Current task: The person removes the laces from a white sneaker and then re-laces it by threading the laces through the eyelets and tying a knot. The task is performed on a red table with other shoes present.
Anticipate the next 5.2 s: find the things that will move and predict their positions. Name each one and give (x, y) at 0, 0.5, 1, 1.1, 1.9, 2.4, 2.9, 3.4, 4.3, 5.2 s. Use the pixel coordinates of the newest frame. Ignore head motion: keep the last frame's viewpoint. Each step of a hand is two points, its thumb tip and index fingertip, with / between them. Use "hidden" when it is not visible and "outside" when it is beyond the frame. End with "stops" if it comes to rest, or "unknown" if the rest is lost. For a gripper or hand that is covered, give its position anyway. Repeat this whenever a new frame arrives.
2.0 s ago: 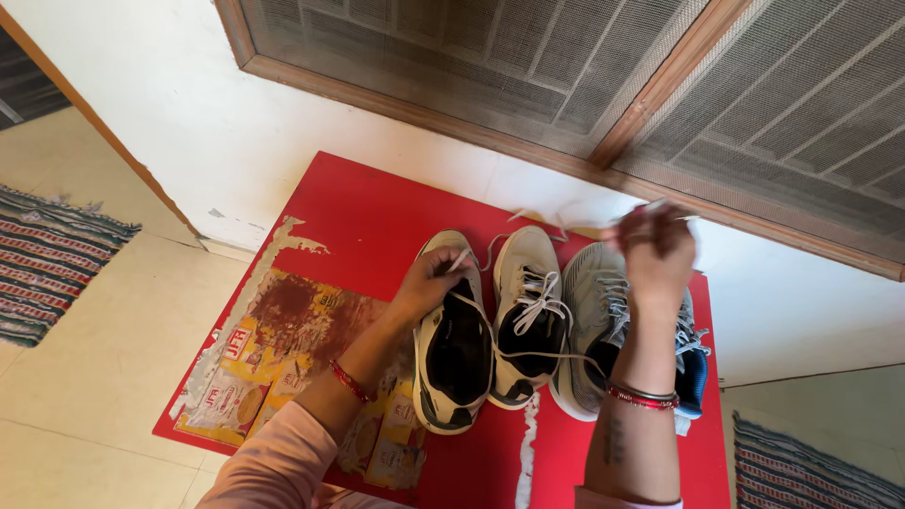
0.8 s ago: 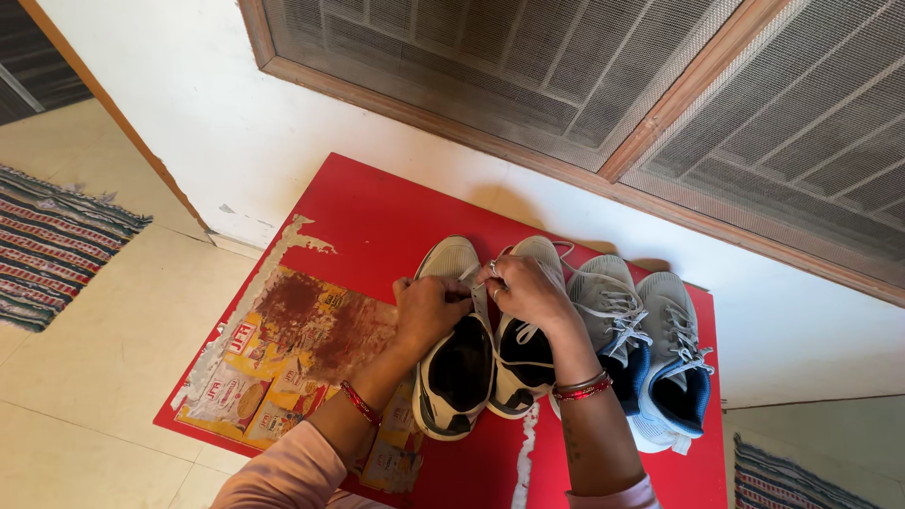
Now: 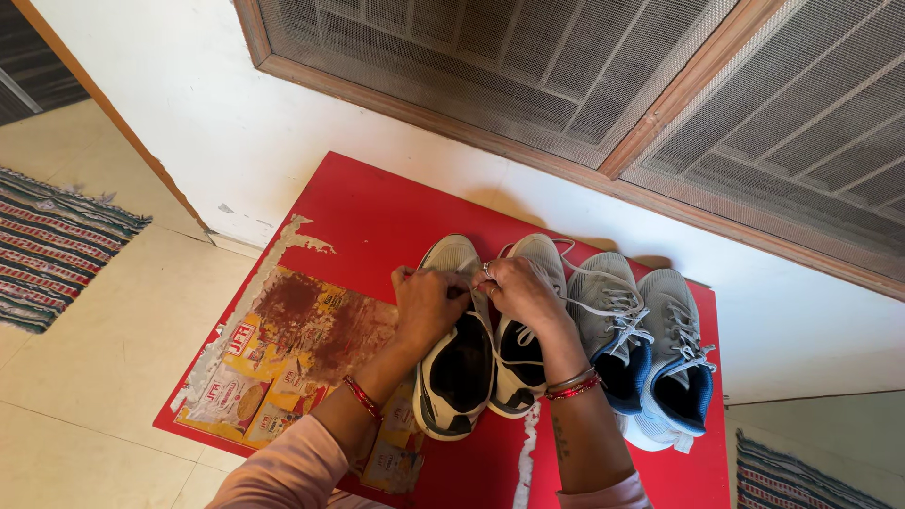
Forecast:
white and black sneaker: (452, 339) (454, 341) (452, 348) (453, 349) (441, 349) (446, 351) (438, 350) (441, 349) (432, 355) (431, 360)
white shoelace: (482, 273) (482, 274) (479, 277) (471, 290) (468, 316) (489, 358) (469, 289) (469, 284) (460, 310) (451, 325)
left hand: (465, 296)/(466, 290) (466, 297)/(463, 291) (447, 304)/(447, 298) (442, 319)/(443, 312) (452, 295)/(465, 289) (457, 319)/(459, 311) (440, 298)/(446, 266) (446, 308)/(448, 264) (444, 307)/(468, 271) (452, 307)/(464, 255)
right hand: (486, 287)/(475, 283) (474, 287)/(475, 281) (472, 306)/(473, 293) (476, 301)/(473, 287) (443, 371)/(435, 371) (556, 345)/(543, 342) (451, 312)/(461, 320) (447, 309)/(459, 318) (430, 362)/(449, 380) (441, 322)/(460, 331)

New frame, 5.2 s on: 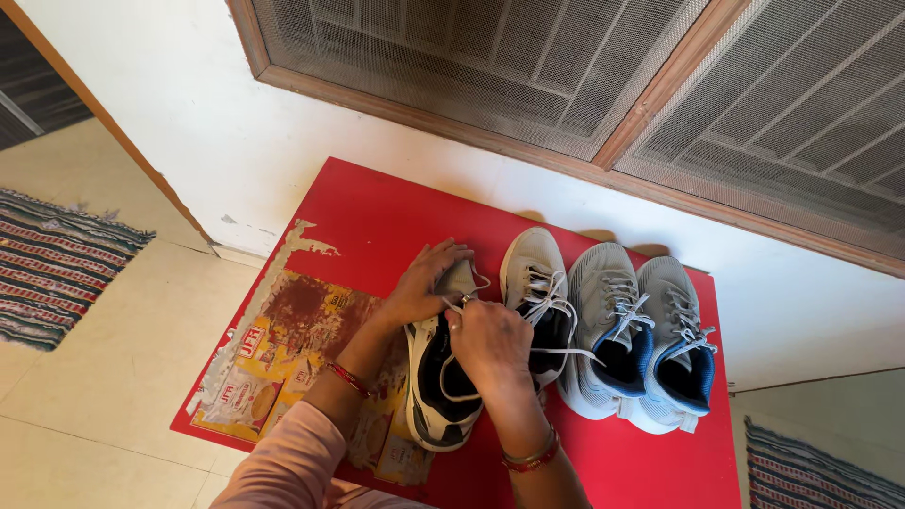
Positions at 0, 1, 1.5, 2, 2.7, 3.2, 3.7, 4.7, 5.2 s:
white shoelace: (460, 318) (466, 369) (455, 361) (447, 358) (453, 349) (459, 348) (444, 347) (444, 337) (450, 330)
left hand: (459, 300)/(469, 249) (463, 301)/(459, 240) (463, 290)/(457, 287) (460, 281)/(456, 276) (455, 305)/(465, 278) (437, 303)/(426, 292) (417, 308)/(419, 295) (430, 291)/(429, 293) (453, 283)/(447, 257)
right hand: (449, 315)/(468, 324) (476, 484)/(474, 465) (460, 396)/(470, 400) (450, 314)/(473, 328) (453, 330)/(460, 328) (494, 288)/(493, 288) (445, 306)/(445, 303) (439, 304)/(444, 288) (450, 284)/(448, 278)

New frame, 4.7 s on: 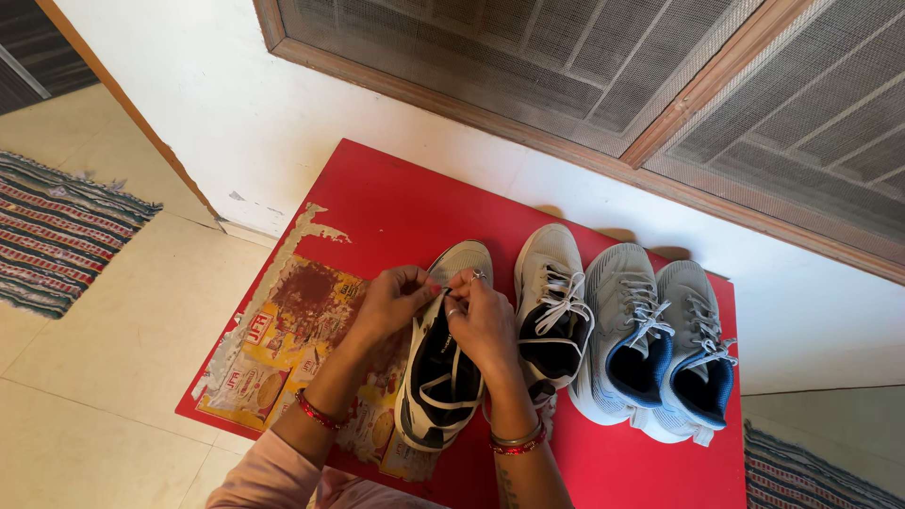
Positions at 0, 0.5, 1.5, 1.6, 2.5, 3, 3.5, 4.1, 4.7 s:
white shoelace: (452, 332) (459, 325) (492, 324) (487, 322) (512, 295) (520, 303) (471, 292) (505, 278) (506, 283)
left hand: (441, 285)/(439, 286) (466, 278)/(460, 251) (470, 320)/(470, 306) (476, 320)/(475, 307) (455, 322)/(472, 302) (460, 294)/(473, 294) (461, 290)/(473, 281) (456, 297)/(473, 284) (474, 265)/(494, 247)
right hand: (449, 298)/(455, 282) (461, 278)/(459, 272) (544, 292)/(533, 274) (504, 309)/(508, 292) (620, 297)/(619, 296) (673, 309)/(680, 287) (477, 283)/(475, 277) (557, 258)/(556, 257) (573, 295)/(565, 274)

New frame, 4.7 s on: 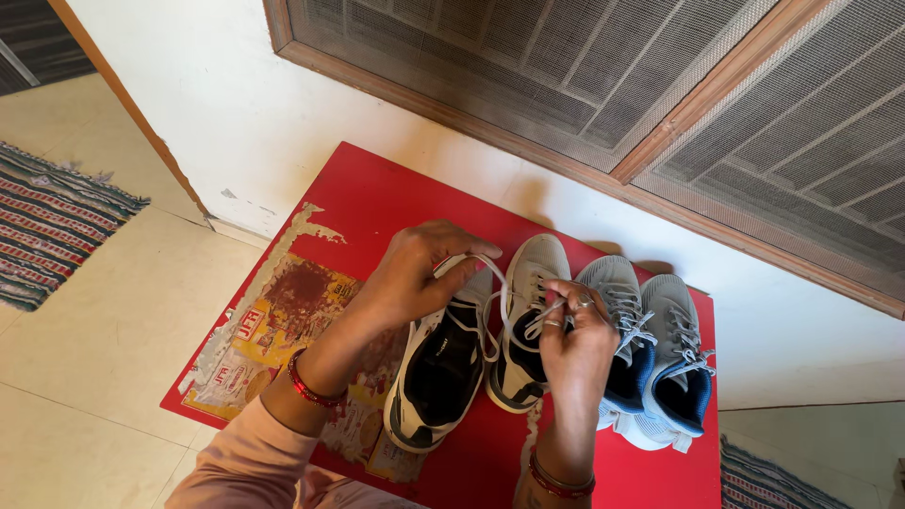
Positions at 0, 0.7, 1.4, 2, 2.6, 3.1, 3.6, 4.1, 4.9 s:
white shoelace: (498, 290) (492, 292) (482, 298) (481, 303) (460, 310) (446, 351) (445, 306) (474, 344) (448, 307)
left hand: (469, 270)/(488, 254) (471, 307)/(472, 302) (467, 323)/(467, 310) (466, 316)/(464, 306) (433, 336)/(430, 329) (422, 366)/(428, 364) (446, 267)/(450, 259) (450, 274)/(454, 280) (426, 264)/(429, 270)
right hand: (561, 304)/(555, 283) (548, 309)/(544, 295) (491, 310)/(493, 311) (490, 309)/(487, 298) (471, 334)/(472, 329) (443, 345)/(448, 323) (431, 366)/(431, 340) (569, 436)/(551, 399) (447, 335)/(475, 327)

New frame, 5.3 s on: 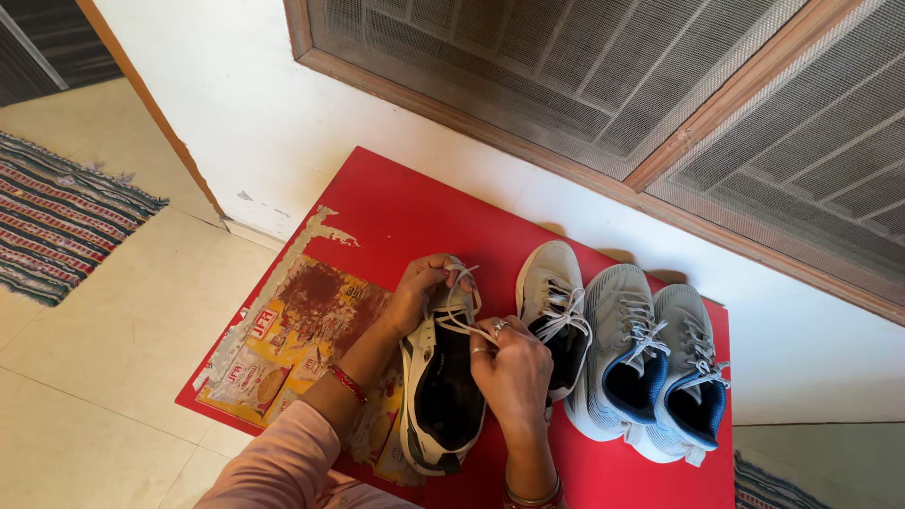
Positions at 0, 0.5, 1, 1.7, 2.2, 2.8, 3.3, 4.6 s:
white and black sneaker: (441, 365) (430, 374) (433, 376) (433, 372) (436, 372) (437, 381) (437, 383) (457, 369)
white shoelace: (461, 317) (492, 349) (546, 372) (484, 370) (462, 356) (464, 360) (477, 382) (499, 399)
left hand: (444, 273)/(446, 282) (458, 289)/(459, 299) (486, 324)/(454, 324) (447, 327)/(446, 323) (434, 325)/(431, 317) (437, 332)/(436, 324) (453, 345)/(454, 313) (453, 351)/(467, 310)
right hand: (480, 334)/(483, 330) (540, 355)/(539, 350) (658, 420)/(649, 414) (539, 386)/(536, 369) (471, 361)/(477, 343) (472, 361)/(475, 345) (506, 367)/(508, 363) (629, 388)/(633, 379)

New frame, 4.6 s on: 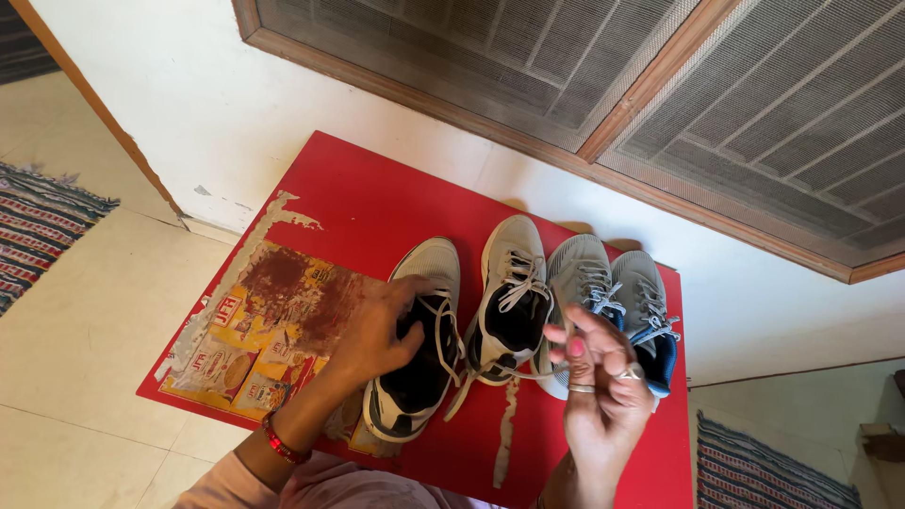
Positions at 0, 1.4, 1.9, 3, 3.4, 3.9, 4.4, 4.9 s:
white shoelace: (460, 368) (459, 371) (481, 383) (512, 369) (502, 329) (510, 297) (475, 316) (424, 315)
left hand: (417, 329)/(429, 290) (426, 337)/(444, 304) (459, 388)/(479, 340) (425, 295)/(424, 288) (505, 262)/(524, 264) (548, 224)/(550, 229) (447, 289)/(436, 272) (398, 314)/(400, 294)
right hand: (579, 346)/(581, 336) (494, 376)/(494, 374) (533, 375)/(528, 362) (767, 401)/(768, 416) (676, 356)/(691, 367) (707, 364)/(723, 344) (523, 317)/(534, 318) (428, 305)/(436, 298)

